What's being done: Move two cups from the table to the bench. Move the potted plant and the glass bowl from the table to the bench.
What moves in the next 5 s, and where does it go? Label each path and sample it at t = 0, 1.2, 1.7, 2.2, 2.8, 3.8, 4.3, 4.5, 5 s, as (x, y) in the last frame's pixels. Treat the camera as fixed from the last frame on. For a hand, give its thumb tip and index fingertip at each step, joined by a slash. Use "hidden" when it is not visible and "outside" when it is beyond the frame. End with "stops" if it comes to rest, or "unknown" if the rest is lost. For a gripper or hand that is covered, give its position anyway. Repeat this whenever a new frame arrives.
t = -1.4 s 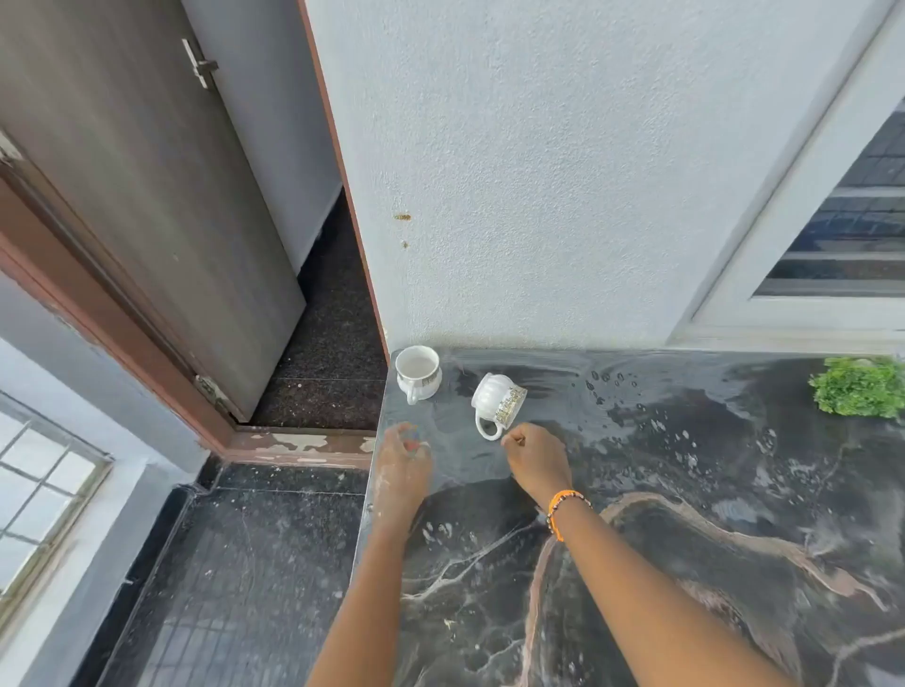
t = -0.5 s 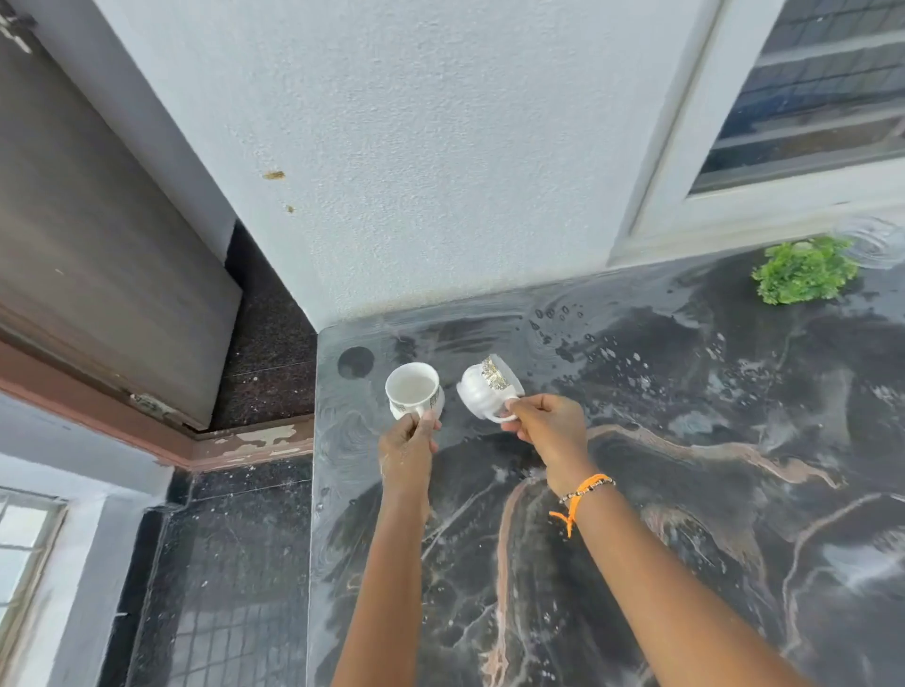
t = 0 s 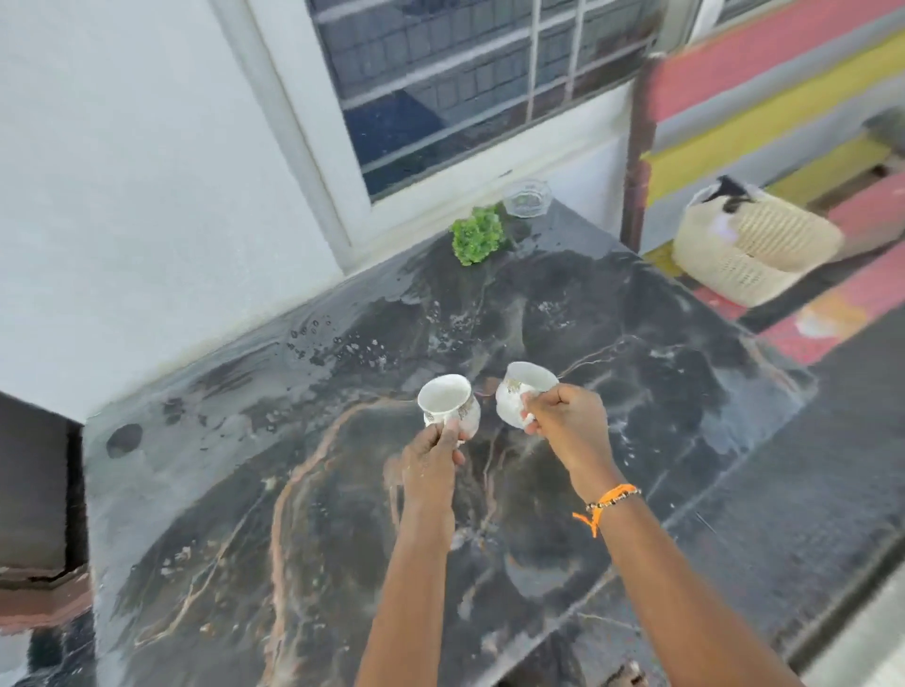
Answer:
white ceramic cup: (448, 405) (892, 302) (823, 311) (796, 331) (804, 327) stops
white ceramic cup: (525, 394) outside (862, 299) (831, 314) stops
small green potted plant: (479, 235) (479, 235) (479, 235) (479, 235) (479, 235) (479, 235) (479, 235) (463, 231) (460, 215)
clear glass bowl: (526, 198) (526, 198) (526, 198) (526, 198) (526, 198) (526, 198) (526, 198) (532, 220) (535, 228)
left hand: (455, 423)/(470, 442) (883, 311)/outside (830, 318)/(843, 326) (824, 348)/(812, 351) (833, 327)/(815, 325) (569, 269)/(566, 268) (487, 227)/(472, 257) (485, 226)/(464, 263) (483, 215)/(456, 238)
right hand: (527, 395)/(528, 415) outside (863, 319)/(884, 314) (843, 335)/(848, 337) (859, 314)/(850, 319) (591, 246)/(579, 250) (538, 223)/(528, 203) (550, 213)/(546, 220) (557, 219)/(564, 213)

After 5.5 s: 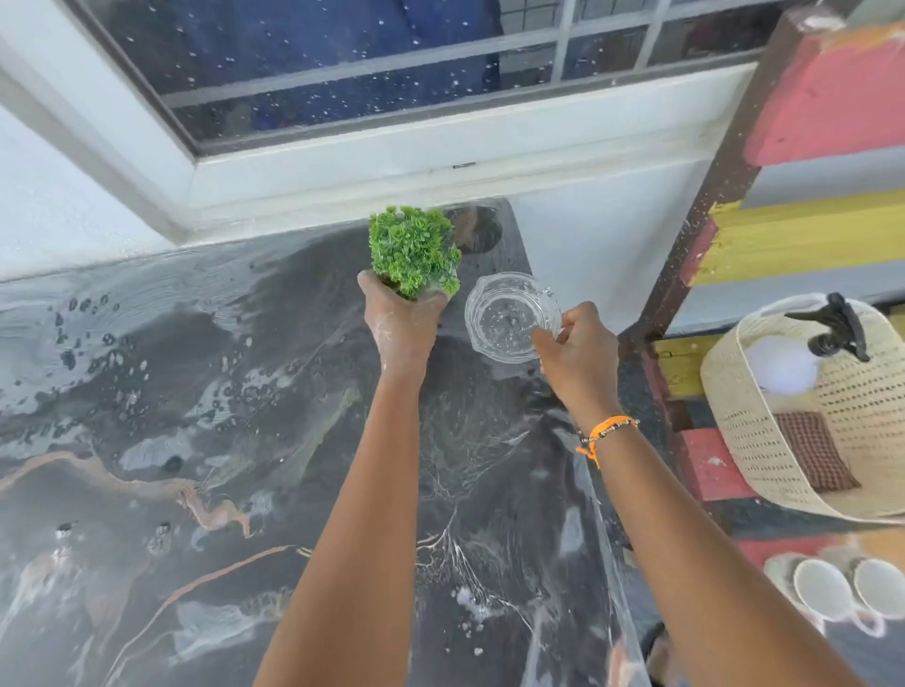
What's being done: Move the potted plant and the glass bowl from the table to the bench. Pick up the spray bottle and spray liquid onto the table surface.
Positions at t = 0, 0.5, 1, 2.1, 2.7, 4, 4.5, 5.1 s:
small green potted plant: (413, 254) (710, 448) outside outside outside outside outside hidden
clear glass bowl: (512, 317) (815, 489) outside outside outside outside outside hidden
white spray bottle with black trigger: (793, 357) (793, 357) (793, 357) (793, 357) (793, 357) (879, 397) outside outside
left hand: (436, 291)/(394, 284) (765, 497)/(710, 443) outside outside outside (883, 499)/(892, 483) outside outside
right hand: (538, 327)/(559, 329) (870, 522)/(899, 522) outside outside outside outside outside outside

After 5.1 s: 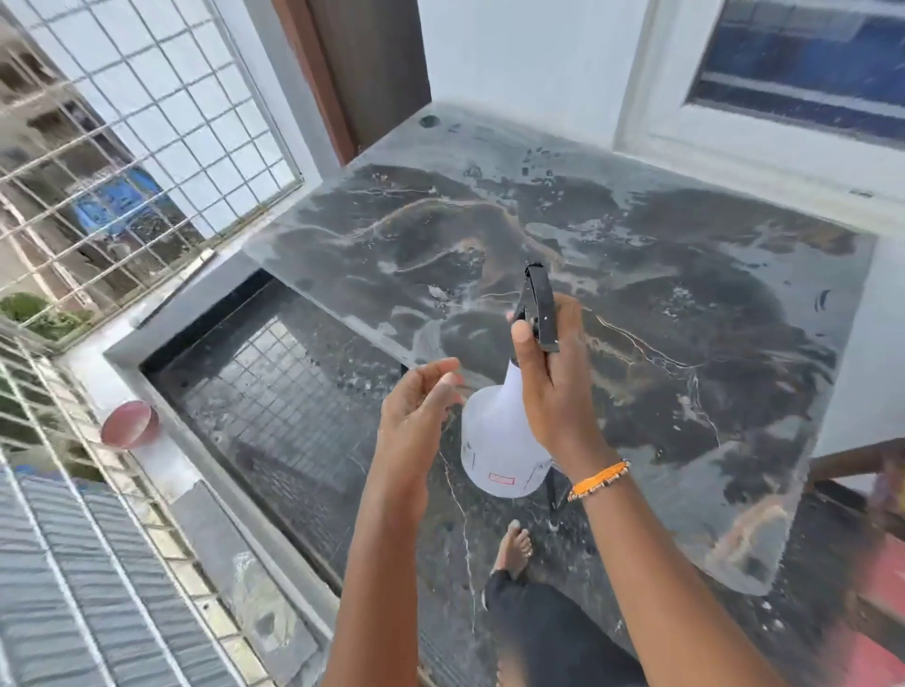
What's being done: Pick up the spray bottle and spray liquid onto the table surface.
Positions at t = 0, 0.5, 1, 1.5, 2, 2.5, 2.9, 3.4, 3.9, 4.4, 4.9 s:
white spray bottle with black trigger: (509, 419) (469, 287) (432, 233) (437, 216) (493, 245) (587, 288) (648, 329) (449, 317) (359, 333) (426, 395) (501, 495)
left hand: (457, 377)/(470, 365) (403, 218)/(412, 209) (376, 158)/(383, 153) (389, 162)/(397, 161) (441, 179)/(448, 177) (535, 224)/(544, 218) (593, 257)/(606, 257) (416, 257)/(424, 250) (337, 304)/(346, 269) (386, 345)/(413, 292) (484, 418)/(529, 365)
right hand: (516, 315)/(513, 323) (449, 163)/(460, 189) (434, 130)/(424, 157) (436, 134)/(430, 144) (520, 169)/(514, 169) (642, 211)/(630, 208) (716, 254)/(711, 258) (473, 234)/(467, 231) (364, 237)/(358, 247) (466, 299)/(453, 308) (573, 413)/(563, 411)

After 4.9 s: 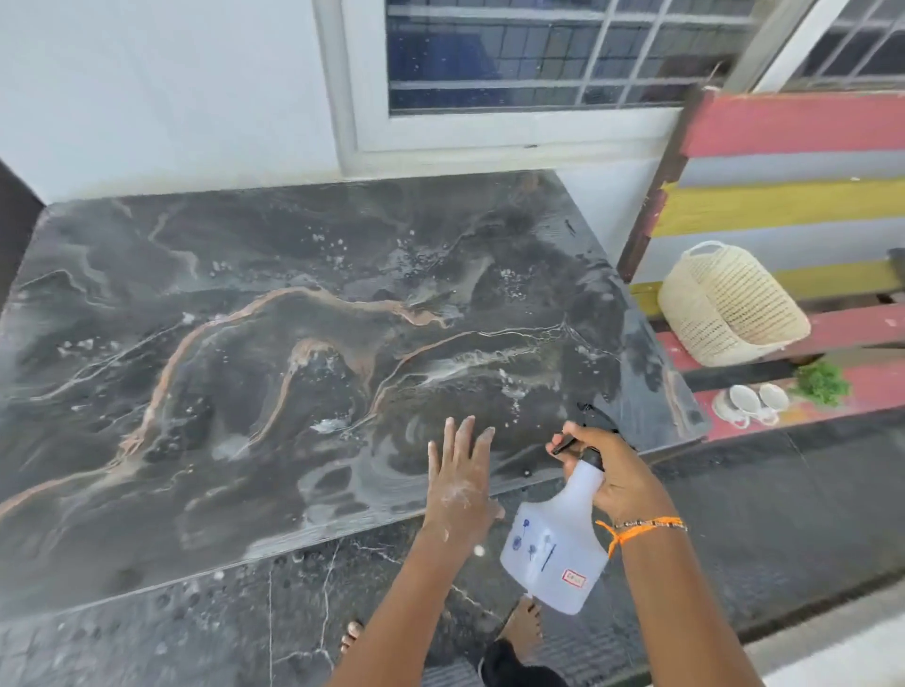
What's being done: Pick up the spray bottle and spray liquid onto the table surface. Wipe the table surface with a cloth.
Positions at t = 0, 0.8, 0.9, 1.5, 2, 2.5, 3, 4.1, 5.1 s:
white spray bottle with black trigger: (559, 535) (647, 455) (636, 429) (647, 372) (761, 313) (739, 292) (699, 295) stops
red checkered cloth: (730, 329) (730, 329) (730, 329) (730, 329) (730, 329) (730, 329) (730, 329) (727, 328) (606, 426)
left hand: (492, 494)/(487, 418) (615, 402)/(596, 349) (604, 374)/(584, 325) (604, 324)/(577, 291) (736, 301)/(734, 294) (772, 289)/(763, 287) (752, 304)/(744, 304) (759, 316)/(746, 309) (598, 411)/(607, 400)
right hand: (561, 425)/(562, 432) (654, 351)/(659, 356) (640, 327)/(644, 332) (638, 267)/(642, 273) (784, 225)/(774, 249) (760, 266)/(761, 257) (737, 285)/(723, 273) (737, 318)/(742, 320) (603, 365)/(582, 361)

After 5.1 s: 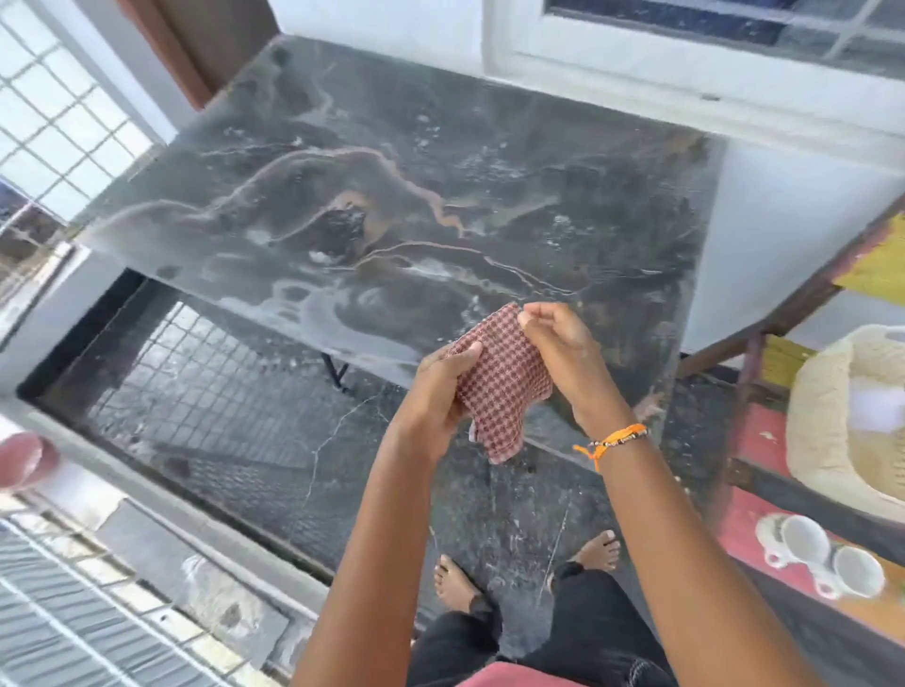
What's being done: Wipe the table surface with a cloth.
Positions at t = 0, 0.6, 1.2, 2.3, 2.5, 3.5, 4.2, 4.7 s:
red checkered cloth: (499, 380) (254, 324) (276, 128) (274, 111) (340, 124) (300, 108) (374, 76) (334, 114)
left hand: (481, 349)/(498, 347) (213, 293)/(231, 290) (204, 178)/(215, 186) (176, 148)/(189, 131) (180, 148)/(195, 132) (214, 114)/(226, 93) (250, 135)/(240, 99) (242, 132)/(240, 99)
right hand: (519, 315)/(517, 308) (243, 299)/(244, 302) (262, 122)/(265, 104) (240, 102)/(260, 84) (315, 109)/(342, 93) (266, 97)/(290, 78) (345, 68)/(362, 46) (303, 102)/(322, 78)

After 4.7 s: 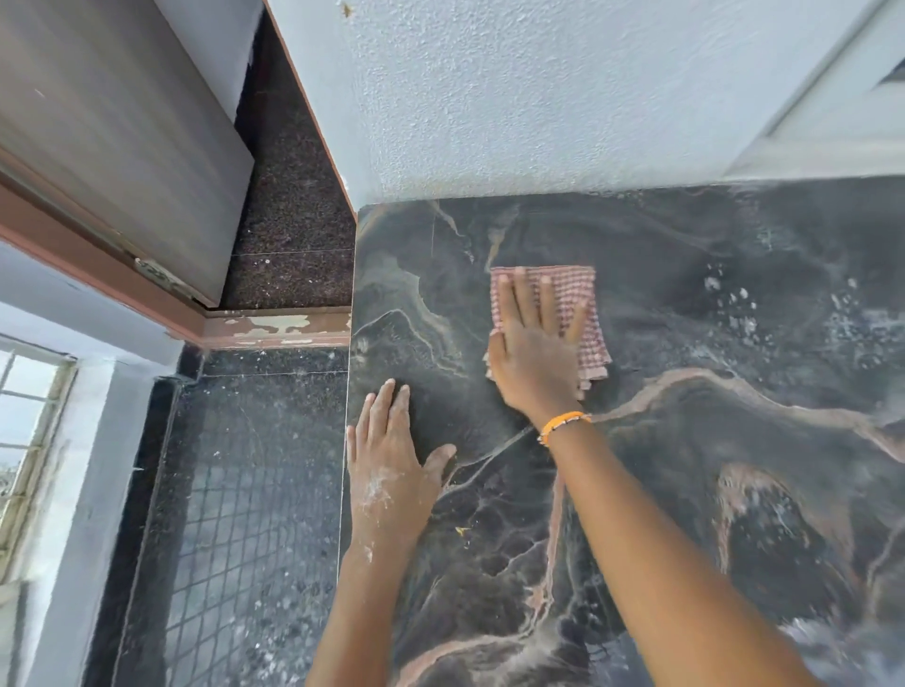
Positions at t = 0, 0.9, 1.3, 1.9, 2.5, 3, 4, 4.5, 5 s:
red checkered cloth: (547, 324) (719, 455) (503, 416) outside (773, 291) (796, 322) outside (656, 233) (765, 273)
left hand: (448, 436)/(399, 374) (504, 542)/(423, 449) (522, 565)/(420, 470) (766, 492)/(658, 397) (743, 416)/(651, 328) (742, 417)/(646, 322) (751, 415)/(651, 320) (786, 428)/(638, 390) (782, 519)/(592, 432)
right hand: (499, 329)/(507, 277) (666, 443)/(685, 389) (458, 445)/(440, 390) (891, 427)/(894, 371) (729, 315)/(716, 267) (741, 336)/(744, 280) (874, 233)/(889, 195) (609, 246)/(615, 199) (721, 298)/(711, 249)

